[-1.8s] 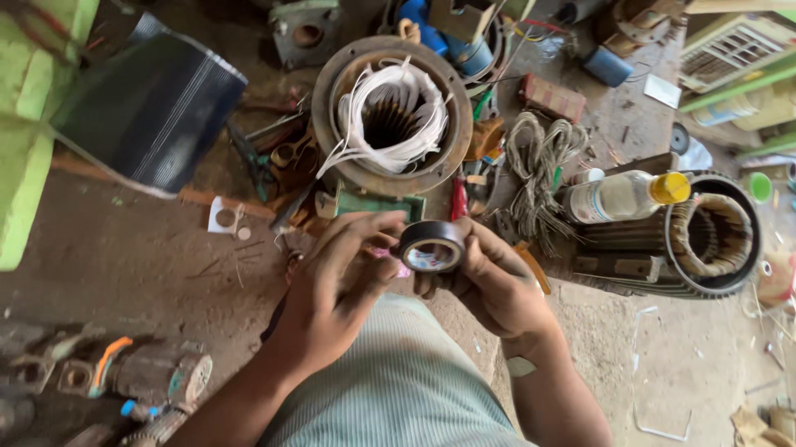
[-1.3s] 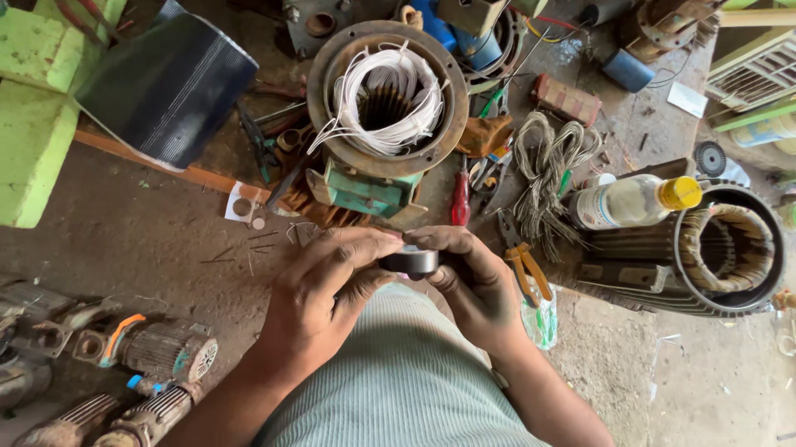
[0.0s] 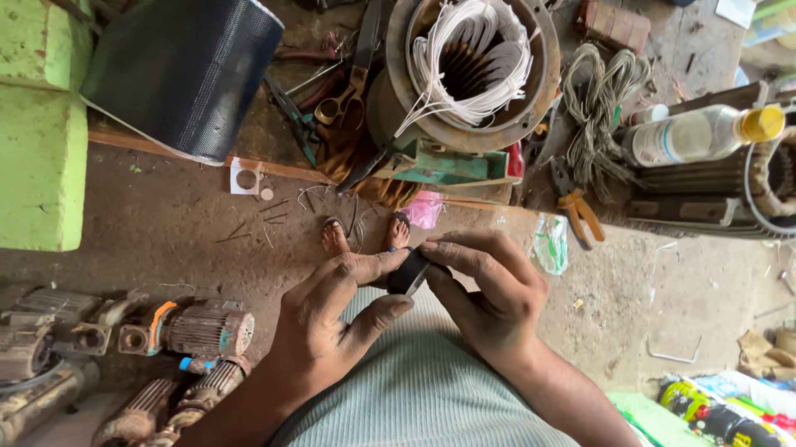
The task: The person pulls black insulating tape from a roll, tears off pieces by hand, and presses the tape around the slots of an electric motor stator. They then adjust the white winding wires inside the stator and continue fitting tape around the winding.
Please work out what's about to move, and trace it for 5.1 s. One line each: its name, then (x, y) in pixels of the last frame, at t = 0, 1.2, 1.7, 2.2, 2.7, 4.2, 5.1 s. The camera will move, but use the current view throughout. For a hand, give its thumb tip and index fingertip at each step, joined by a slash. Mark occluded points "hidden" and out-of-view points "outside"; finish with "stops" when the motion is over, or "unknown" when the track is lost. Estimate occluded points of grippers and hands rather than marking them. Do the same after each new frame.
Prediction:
roll of black insulating tape: (408, 272) (374, 279) (372, 278) (365, 279) (373, 287) (329, 249) (360, 288)
left hand: (407, 303)/(393, 255) (364, 320)/(358, 279) (363, 318)/(355, 277) (358, 317)/(348, 275) (364, 325)/(358, 285) (287, 251)/(310, 222) (353, 277)/(338, 256)
right hand: (430, 265)/(434, 243) (401, 281)/(411, 280) (396, 275)/(408, 273) (393, 279)/(413, 277) (396, 288)/(418, 286) (472, 275)/(470, 229) (366, 326)/(364, 306)

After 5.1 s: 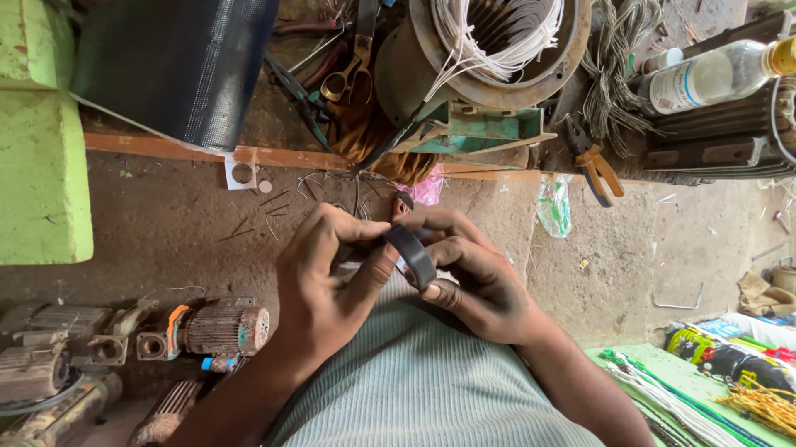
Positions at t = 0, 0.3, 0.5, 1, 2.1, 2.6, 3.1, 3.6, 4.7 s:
roll of black insulating tape: (410, 257) (412, 262) (411, 259) (412, 254) (435, 280) (434, 278) (435, 265) (428, 265) (406, 293)
left hand: (399, 247)/(382, 226) (401, 257)/(391, 225) (400, 251)/(384, 231) (401, 247)/(382, 240) (428, 300)/(415, 275) (427, 296)/(407, 282) (433, 277)/(416, 257) (430, 276)/(414, 261) (373, 280)/(391, 257)
right hand: (426, 293)/(416, 274) (432, 290)/(418, 277) (432, 288)/(420, 281) (439, 277)/(420, 276) (453, 281)/(439, 287) (456, 269)/(434, 283) (456, 264)/(427, 270) (450, 261)/(420, 267) (421, 272)/(399, 270)

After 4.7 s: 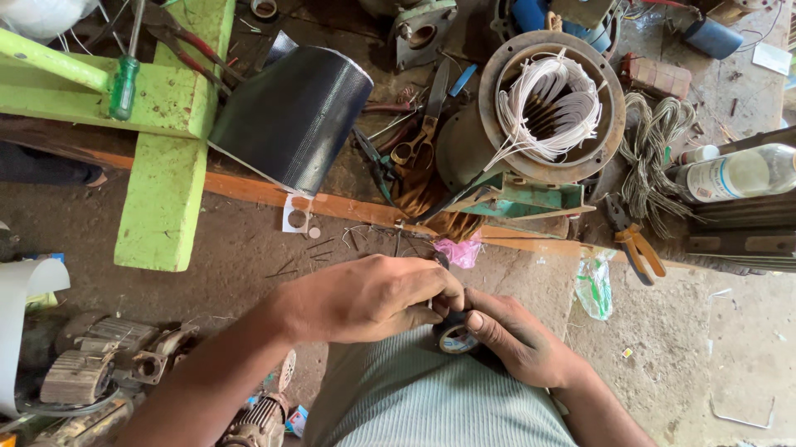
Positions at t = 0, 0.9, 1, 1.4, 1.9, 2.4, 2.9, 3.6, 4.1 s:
roll of black insulating tape: (456, 334) (469, 324) (479, 315) (481, 314) (502, 275) (505, 274) (487, 288) (467, 333) (414, 279)
black-sleeved bundle of white lead wires: (454, 195) (454, 195) (454, 195) (454, 195) (454, 195) (445, 186) (455, 244) (470, 267) (463, 254)
left hand: (430, 318)/(449, 298) (450, 317)/(463, 295) (459, 303)/(471, 279) (459, 318)/(465, 294) (453, 235)/(430, 219) (421, 248)/(405, 211) (417, 312)/(409, 297) (434, 327)/(428, 307) (429, 285)/(407, 309)
right hand: (471, 317)/(448, 316) (483, 304)/(455, 302) (496, 281)/(471, 293) (497, 292)/(472, 307) (529, 285)/(500, 286) (531, 281)/(501, 276) (502, 306)/(496, 302) (491, 365)/(485, 354) (453, 299)/(452, 255)

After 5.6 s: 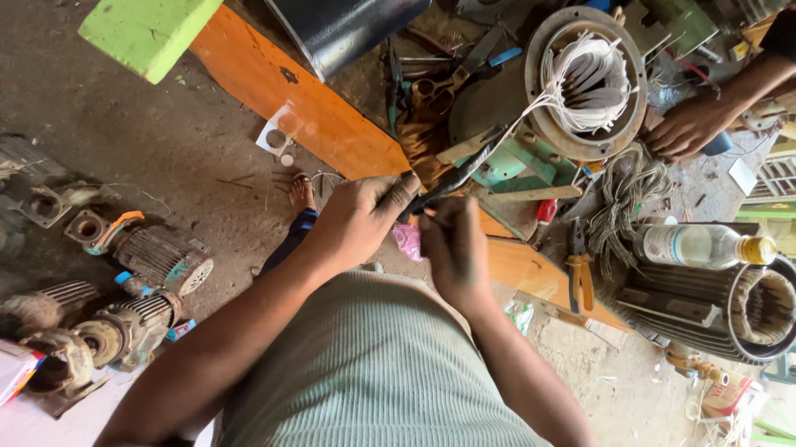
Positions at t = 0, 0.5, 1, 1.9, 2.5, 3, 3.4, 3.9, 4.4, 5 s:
roll of black insulating tape: (408, 192) (401, 163) (410, 164) (405, 188) (402, 154) (403, 145) (412, 174) (419, 129) (439, 146) (439, 177)
black-sleeved bundle of white lead wires: (453, 181) (454, 165) (450, 166) (448, 160) (443, 163) (452, 151) (448, 156) (460, 146) (469, 141) (461, 143)
left hand: (413, 186)/(391, 211) (412, 172)/(385, 193) (404, 201)/(394, 199) (402, 150)/(382, 192) (405, 157)/(381, 188) (396, 184)/(397, 171) (401, 151)/(390, 185) (423, 150)/(392, 169) (419, 159)/(426, 148) (431, 151)/(426, 157)
right hand: (422, 218)/(437, 219) (455, 203)/(471, 200) (441, 198)/(455, 185) (401, 201)/(414, 197) (440, 203)/(456, 202) (428, 175)/(444, 164) (412, 190)/(427, 183) (462, 190)/(473, 194) (452, 158)/(467, 149) (453, 179)/(468, 177)

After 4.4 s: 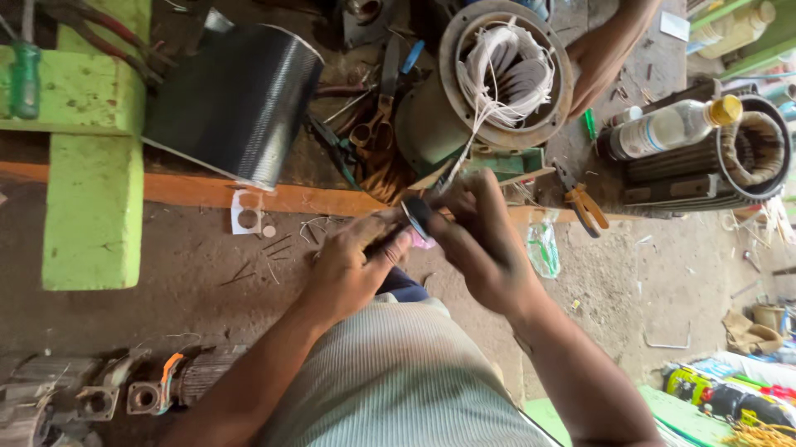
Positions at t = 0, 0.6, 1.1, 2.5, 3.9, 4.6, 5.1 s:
roll of black insulating tape: (418, 217) (429, 230) (386, 188) (423, 187) (417, 159) (411, 145) (445, 134)
black-sleeved bundle of white lead wires: (438, 191) (432, 194) (432, 183) (450, 174) (444, 166) (442, 155) (438, 161)
left hand: (407, 237)/(404, 216) (413, 223)/(408, 219) (407, 202)/(398, 237) (444, 212)/(424, 197) (439, 185)/(414, 193) (436, 163)/(408, 188) (456, 176)/(432, 159)
right hand: (435, 222)/(443, 206) (441, 223)/(454, 218) (458, 214)/(470, 202) (463, 183)/(452, 164) (468, 165)/(471, 156) (471, 155)/(480, 152) (486, 141)/(496, 134)

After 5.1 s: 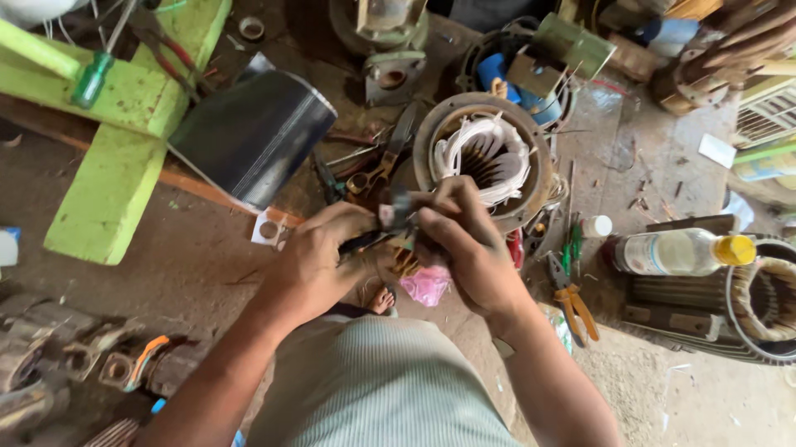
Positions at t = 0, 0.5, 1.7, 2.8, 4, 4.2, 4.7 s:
roll of black insulating tape: (397, 210) (410, 235) (404, 230) (412, 221) (400, 174) (407, 211) hidden
black-sleeved bundle of white lead wires: (379, 233) (388, 223) (387, 215) (395, 211) (400, 201) (396, 196) (411, 202)
left hand: (390, 252)/(378, 230) (386, 236)/(385, 220) (388, 210)/(375, 200) (410, 188)/(381, 211) (383, 208)/(403, 177) (375, 206)/(403, 183) (408, 196)/(406, 186)
right hand: (434, 225)/(448, 221) (432, 227)/(434, 222) (421, 224)/(431, 221) (418, 228)/(431, 220) (436, 182)/(435, 178) (429, 221)/(433, 209) (409, 222)/(404, 216)

